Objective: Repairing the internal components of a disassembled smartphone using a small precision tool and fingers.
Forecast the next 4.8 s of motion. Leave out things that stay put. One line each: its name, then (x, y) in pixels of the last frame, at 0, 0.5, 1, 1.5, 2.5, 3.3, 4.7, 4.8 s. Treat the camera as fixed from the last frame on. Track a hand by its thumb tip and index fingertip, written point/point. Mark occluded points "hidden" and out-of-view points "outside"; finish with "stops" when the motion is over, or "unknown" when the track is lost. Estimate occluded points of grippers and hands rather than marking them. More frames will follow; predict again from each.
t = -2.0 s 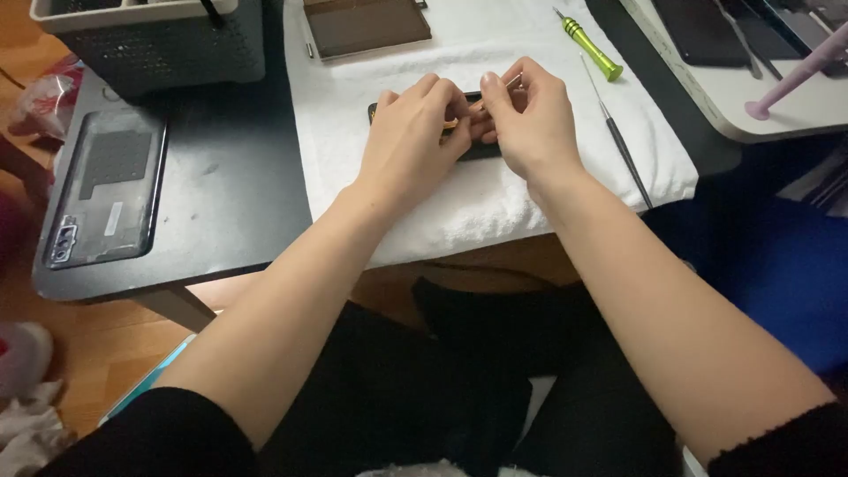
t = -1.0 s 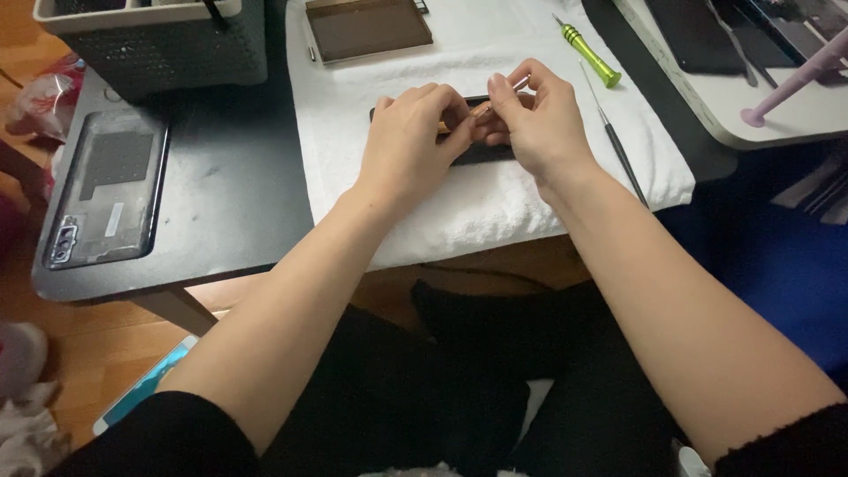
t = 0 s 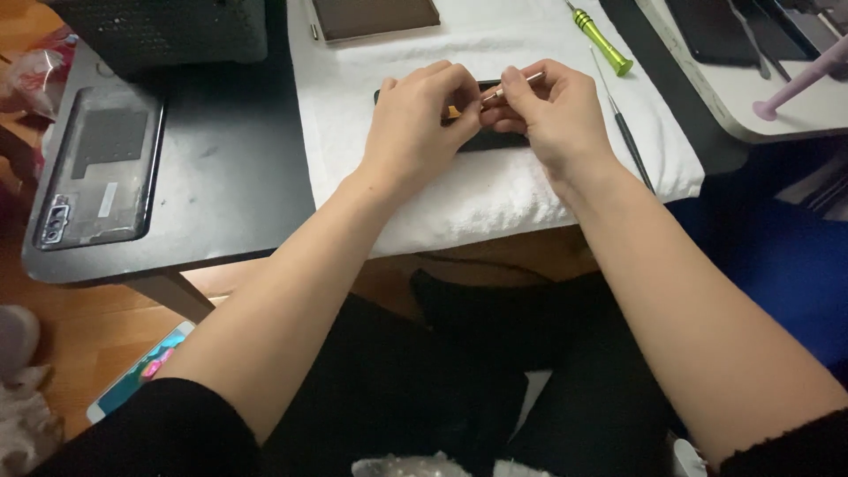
small silver precision screwdriver: (509, 87) (511, 87) (513, 84) (510, 86) (510, 86) (518, 84) (552, 106) (552, 107)
left hand: (472, 105)/(473, 113) (473, 109)/(473, 112) (474, 104)/(474, 111) (473, 104)/(473, 110) (473, 109)/(465, 116) (471, 101)/(462, 108) (428, 97)/(438, 88) (430, 99)/(441, 89)
right hand: (502, 71)/(501, 88) (505, 68)/(503, 88) (508, 62)/(511, 83) (504, 64)/(507, 83) (500, 61)/(513, 87) (514, 57)/(523, 81) (536, 106)/(544, 121) (534, 106)/(543, 120)

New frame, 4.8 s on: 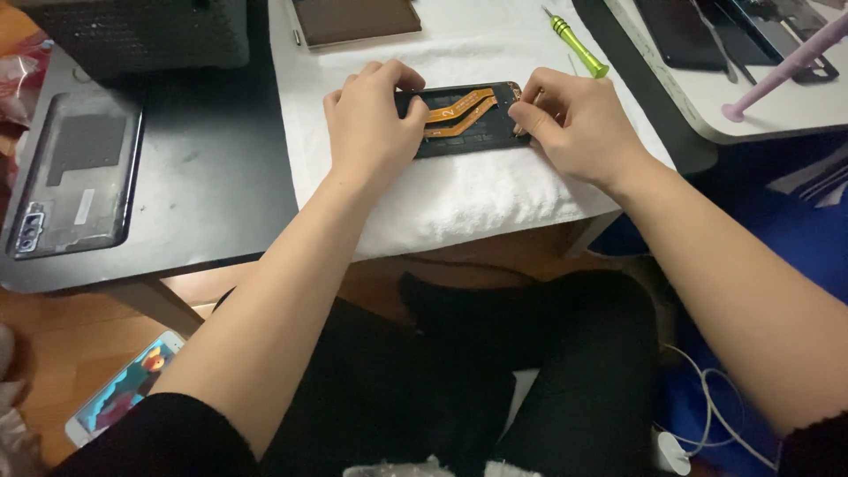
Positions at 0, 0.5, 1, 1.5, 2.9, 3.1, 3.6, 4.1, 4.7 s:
right hand: (514, 109)/(523, 123) (507, 111)/(522, 124) (511, 78)/(566, 125) (519, 106)/(549, 139) (532, 121)/(533, 127) (529, 123)/(531, 126) (523, 121)/(530, 126) (521, 123)/(535, 125) (535, 130)/(534, 122)

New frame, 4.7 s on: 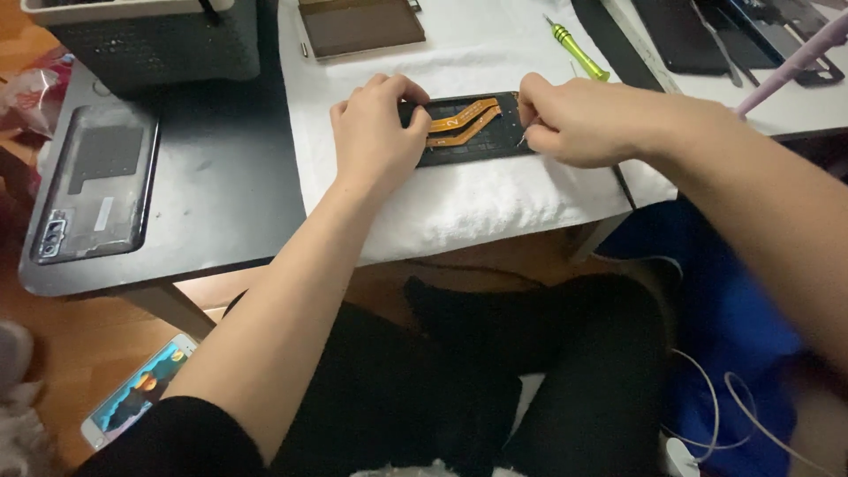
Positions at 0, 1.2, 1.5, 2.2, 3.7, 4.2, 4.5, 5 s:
small silver precision screwdriver: (534, 123) (531, 127) (526, 122) (527, 128) hidden (540, 116) (544, 132) (542, 144)
left hand: (417, 110)/(428, 108) (417, 109)/(429, 107) (415, 110)/(427, 109) (415, 113)/(427, 109) (409, 107)/(421, 104) (292, 58)/(302, 48) (304, 30)/(300, 16) (305, 39)/(304, 22)
right hand: (536, 136)/(535, 128) (525, 131)/(543, 135) (508, 125)/(539, 136) (512, 127)/(551, 141) (516, 130)/(530, 136) (517, 112)/(525, 126) (515, 124)/(525, 143) (510, 141)/(519, 156)

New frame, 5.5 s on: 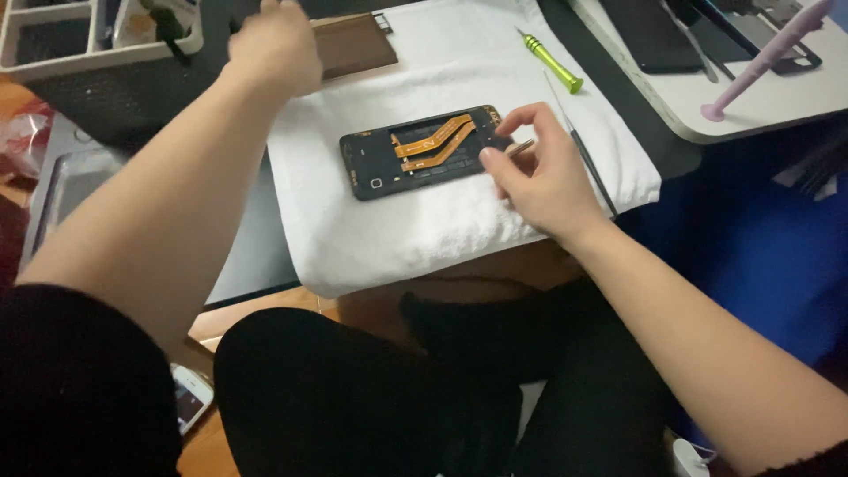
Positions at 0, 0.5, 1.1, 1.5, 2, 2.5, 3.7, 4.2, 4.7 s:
small silver precision screwdriver: (514, 151) (493, 104) (466, 111) (464, 120) (462, 118) (467, 118) (473, 118) (466, 122) (468, 125)
left hand: (300, 65)/(290, 27) (401, 123)/(402, 123) (443, 141)/(426, 140) (436, 145)/(429, 138) (440, 141)/(427, 142) (438, 146)/(430, 135) (434, 158)/(431, 139) stops
right hand: (484, 157)/(497, 138) (478, 89)/(479, 107) (457, 87)/(461, 116) (450, 101)/(453, 125) (441, 100)/(451, 127) (450, 100)/(461, 128) stops

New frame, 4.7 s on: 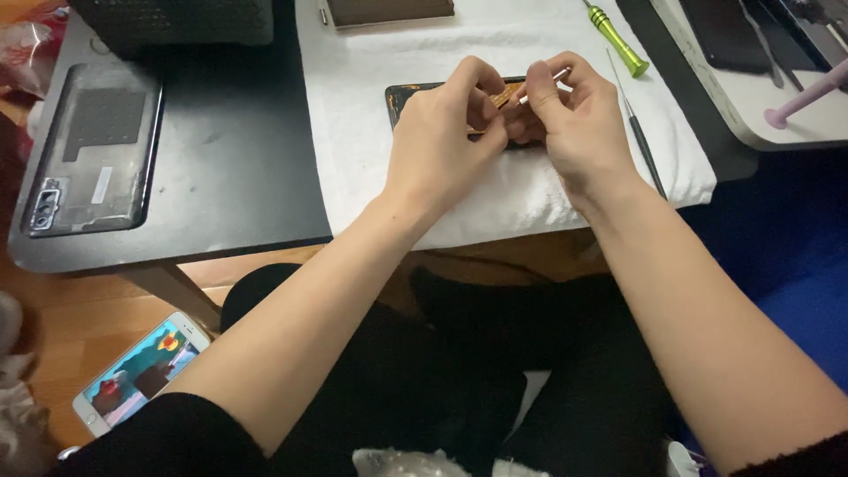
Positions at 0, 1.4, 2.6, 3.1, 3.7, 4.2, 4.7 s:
left hand: (492, 124)/(496, 98) (491, 131)/(495, 100) (491, 130)/(499, 99) (491, 130)/(502, 103) (486, 130)/(500, 108) (418, 128)/(426, 107) (400, 126)/(403, 97)
right hand: (528, 65)/(527, 87) (516, 76)/(518, 98) (512, 76)/(523, 100) (516, 76)/(520, 94) (516, 79)/(520, 100) stops

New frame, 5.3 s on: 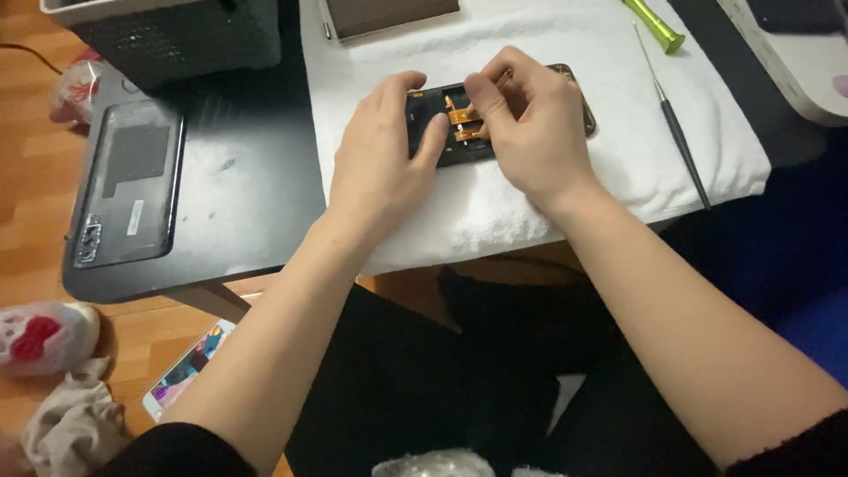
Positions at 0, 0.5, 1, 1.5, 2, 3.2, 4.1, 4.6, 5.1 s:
small silver precision screwdriver: (493, 95) (492, 97) (493, 96) (491, 96) (490, 100) (494, 98) (466, 125) (462, 131) (456, 132)
left hand: (438, 119)/(424, 84) (442, 134)/(432, 102) (450, 127)/(443, 92) (454, 119)/(444, 85) (428, 122)/(436, 67) (432, 125)/(436, 93) (381, 133)/(399, 77) (374, 130)/(391, 79) (436, 143)/(418, 89)
right hand: (467, 75)/(478, 103) (467, 79)/(478, 108) (470, 78)/(482, 107) (467, 79)/(476, 106) (463, 79)/(476, 111) (469, 81)/(479, 110) (443, 113)/(458, 133) (438, 129)/(457, 140) (431, 130)/(452, 149)

